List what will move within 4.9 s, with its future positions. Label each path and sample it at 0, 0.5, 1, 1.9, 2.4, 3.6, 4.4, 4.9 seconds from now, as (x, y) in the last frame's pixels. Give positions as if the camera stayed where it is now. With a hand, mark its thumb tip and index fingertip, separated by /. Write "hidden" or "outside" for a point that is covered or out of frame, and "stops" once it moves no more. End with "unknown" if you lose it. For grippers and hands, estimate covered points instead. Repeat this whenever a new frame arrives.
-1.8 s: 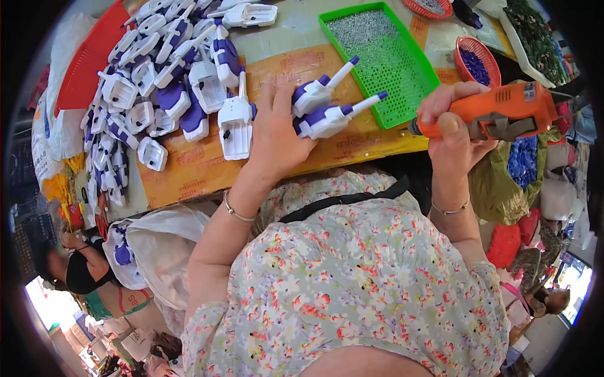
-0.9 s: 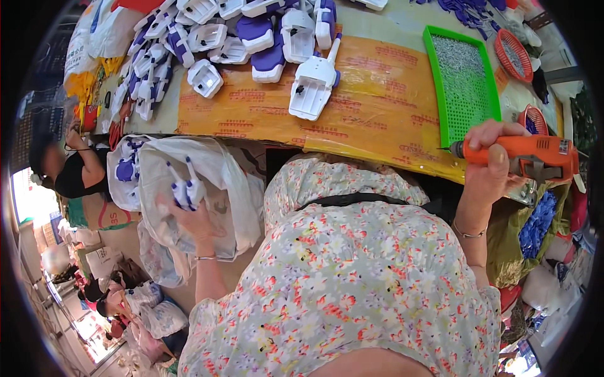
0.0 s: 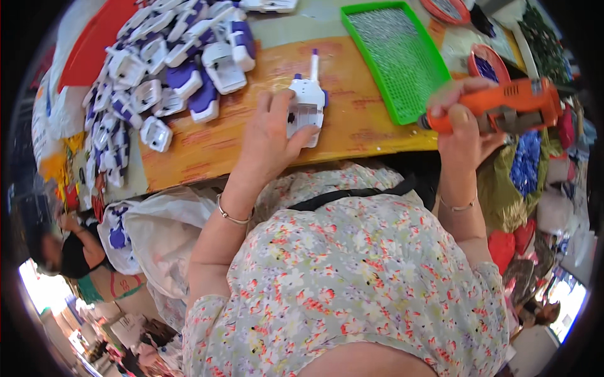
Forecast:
orange electric screwdriver: (495, 107) (487, 72) (487, 77) (478, 88) (451, 83) (489, 85) (509, 95) (446, 79)
white and purple toy walkie-talkie: (306, 108) (326, 110) (329, 110) (356, 123) (356, 123) (328, 130) (347, 128) (352, 125)
left hand: (308, 126)/(293, 98) (333, 106)/(300, 77) (308, 125)/(321, 96) (346, 143)/(353, 113) (345, 143)/(352, 114) (320, 115)/(291, 99) (323, 139)/(333, 95) (339, 147)/(339, 107)
right hand: (454, 99)/(467, 81) (453, 67)/(470, 59) (451, 66)/(466, 58) (396, 87)/(417, 58) (376, 95)/(399, 72) (460, 73)/(471, 68) (455, 72)/(472, 63) (368, 97)/(407, 52)

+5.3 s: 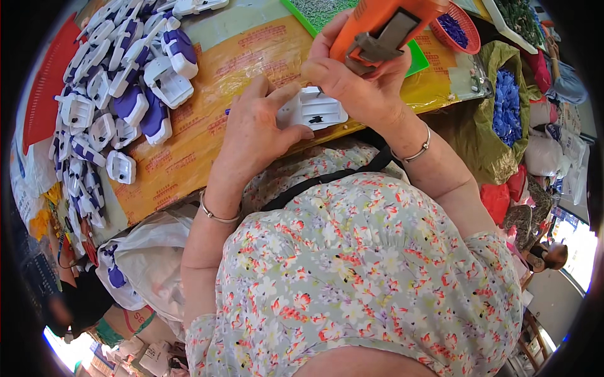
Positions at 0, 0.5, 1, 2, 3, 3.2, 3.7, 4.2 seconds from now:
orange electric screwdriver: (382, 33) (380, 23) (461, 31) (440, 37) (392, 28) (393, 32) (408, 34) (422, 40)
white and purple toy walkie-talkie: (310, 109) (314, 107) (314, 95) (313, 93) (302, 92) (306, 93) (294, 102) (217, 136)
left hand: (305, 133)/(298, 88) (308, 134)/(301, 88) (297, 131)/(286, 84) (306, 124)/(305, 78) (305, 125)/(312, 102) (307, 125)/(313, 102) (288, 128)/(298, 110) (163, 73)/(180, 42)
right hand: (304, 74)/(319, 35) (316, 59)/(332, 26) (425, 21)/(438, 15) (339, 67)/(345, 36) (319, 52)/(344, 18) (323, 50)/(348, 20) (337, 58)/(351, 31) (367, 60)/(375, 29)

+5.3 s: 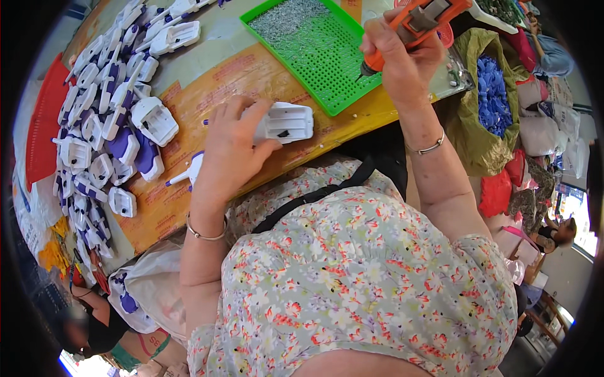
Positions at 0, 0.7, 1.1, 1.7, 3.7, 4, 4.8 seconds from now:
orange electric screwdriver: (417, 25) (423, 25) (386, 37) (346, 43) (369, 50) (362, 49) (359, 57)
white and purple toy walkie-talkie: (274, 123) (287, 125) (292, 125) stops
left hand: (269, 142)/(267, 102) (276, 145)/(280, 106) (284, 146)/(285, 108) (284, 145)/(287, 109) (293, 142)/(293, 128) stops
right hand: (370, 23)/(389, 12) (367, 25)/(385, 16) (323, 57)/(338, 24) (276, 81)/(286, 54) (314, 71)/(309, 55) (298, 88)/(308, 62) (292, 94)/(300, 83)

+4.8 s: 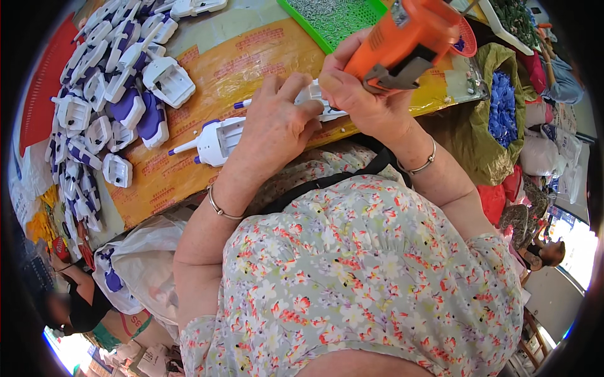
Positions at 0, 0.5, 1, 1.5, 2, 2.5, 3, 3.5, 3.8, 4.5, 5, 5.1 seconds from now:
orange electric screwdriver: (401, 49) (474, 30) (449, 25) (445, 24) (467, 35) (395, 23) (357, 18) (348, 20) (460, 42) (475, 94) (449, 76) (448, 76)
white and purple toy walkie-talkie: (222, 141) (222, 141) (222, 141) (222, 141) (222, 141) (222, 141) (222, 141) (222, 141) (222, 141) (222, 141) (208, 172) (236, 168)
white and purple toy walkie-talkie: (313, 102) (271, 58) (259, 70) (273, 85) (288, 96) (290, 97) (293, 98) (294, 97) (289, 93) (227, 137) (246, 155) (242, 149)
left hand: (312, 123)/(315, 110) (285, 74)/(262, 68) (287, 91)/(261, 90) (274, 102)/(275, 71) (293, 115)/(299, 88) (294, 115)/(295, 88) (295, 115)/(296, 87) (296, 113)/(297, 81) (291, 110)/(290, 69) (236, 159)/(230, 118) (247, 191)/(243, 128) (242, 194)/(231, 141)
right hand: (327, 72)/(338, 63) (438, 28)/(448, 19) (419, 8)/(432, 14) (422, 9)/(430, 12) (414, 14)/(430, 5) (302, 49)/(342, 6) (294, 64)/(319, 26) (290, 55)/(303, 32) (344, 50)/(358, 17) (410, 100)/(429, 63) (386, 82)/(404, 56) (395, 81)/(407, 54)

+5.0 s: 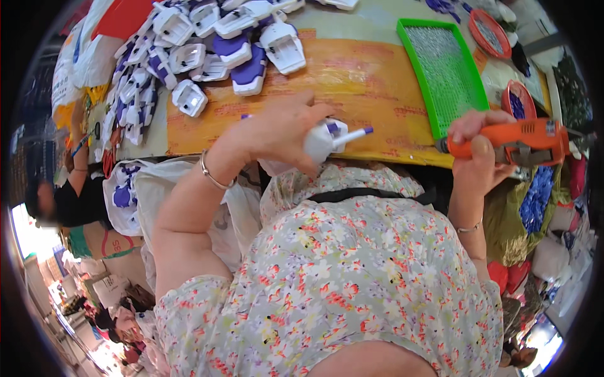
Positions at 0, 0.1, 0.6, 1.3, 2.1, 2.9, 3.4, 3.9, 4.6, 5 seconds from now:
orange electric screwdriver: (510, 143) (509, 143) (498, 125) (496, 132) (516, 139) (519, 109) (515, 108) (529, 113) (488, 96) (480, 97)
white and purple toy walkie-talkie: (283, 137) (309, 146) (196, 227) hidden hidden hidden hidden hidden hidden hidden
white and purple toy walkie-talkie: (323, 139) (322, 133) (204, 210) hidden hidden hidden hidden hidden hidden hidden
white and purple toy walkie-talkie: hidden hidden hidden hidden (389, 65) (390, 129) (395, 127) (400, 130) stops
left hand: (309, 170)/(330, 116) (303, 171)/(315, 121) (203, 227)/(200, 209) (207, 58)/(182, 50) (346, 67)/(359, 44) (373, 118)/(379, 106) (375, 149)/(388, 109) (379, 146)/(398, 112) (385, 149)/(400, 118) (385, 147)/(400, 119)
right hand: (465, 130)/(484, 116) (472, 132)/(486, 115) (464, 120)/(477, 99) (456, 124)/(477, 112) (467, 130)/(488, 114) (489, 96)/(496, 89) (482, 92)/(488, 88) (487, 100)/(502, 93) (432, 87)/(462, 73) (428, 95)/(455, 86)

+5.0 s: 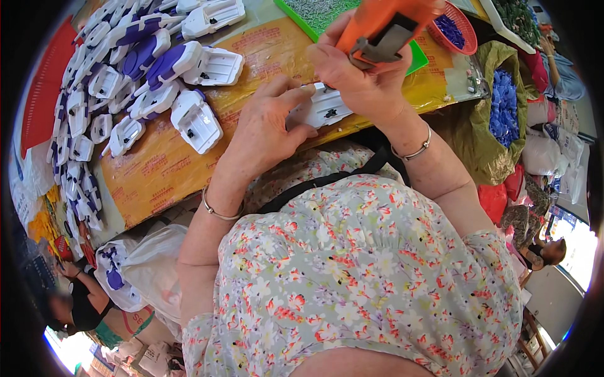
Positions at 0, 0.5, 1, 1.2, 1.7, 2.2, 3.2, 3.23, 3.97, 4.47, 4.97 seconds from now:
orange electric screwdriver: (385, 34) (439, 23) (420, 23) (424, 24) (432, 49) (418, 56) (454, 40) (453, 40) (451, 40) (446, 47) (402, 49)
white and purple toy walkie-talkie: (319, 107) (317, 101) (318, 101) (317, 101) (320, 101) (317, 101) (299, 97) (299, 97) (307, 102) (311, 101) (312, 103)
left hand: (309, 132)/(312, 96) (304, 128)/(332, 105) (307, 130)/(318, 111) (307, 130)/(318, 110) (313, 128)/(323, 109) (313, 128)/(322, 110) (301, 110)/(282, 102) (299, 109)/(283, 97) (303, 122)/(309, 91) (311, 122)/(316, 92) (310, 123)/(315, 93)
right hand: (320, 62)/(346, 36) (433, 26)/(447, 14) (383, 17)/(403, 7) (382, 17)/(399, 7) (355, 68)/(365, 51) (337, 74)/(353, 59) (419, 33)/(431, 21) (421, 34)/(432, 21) (421, 46)/(434, 38) (352, 58)/(380, 16) (317, 81)/(334, 47)

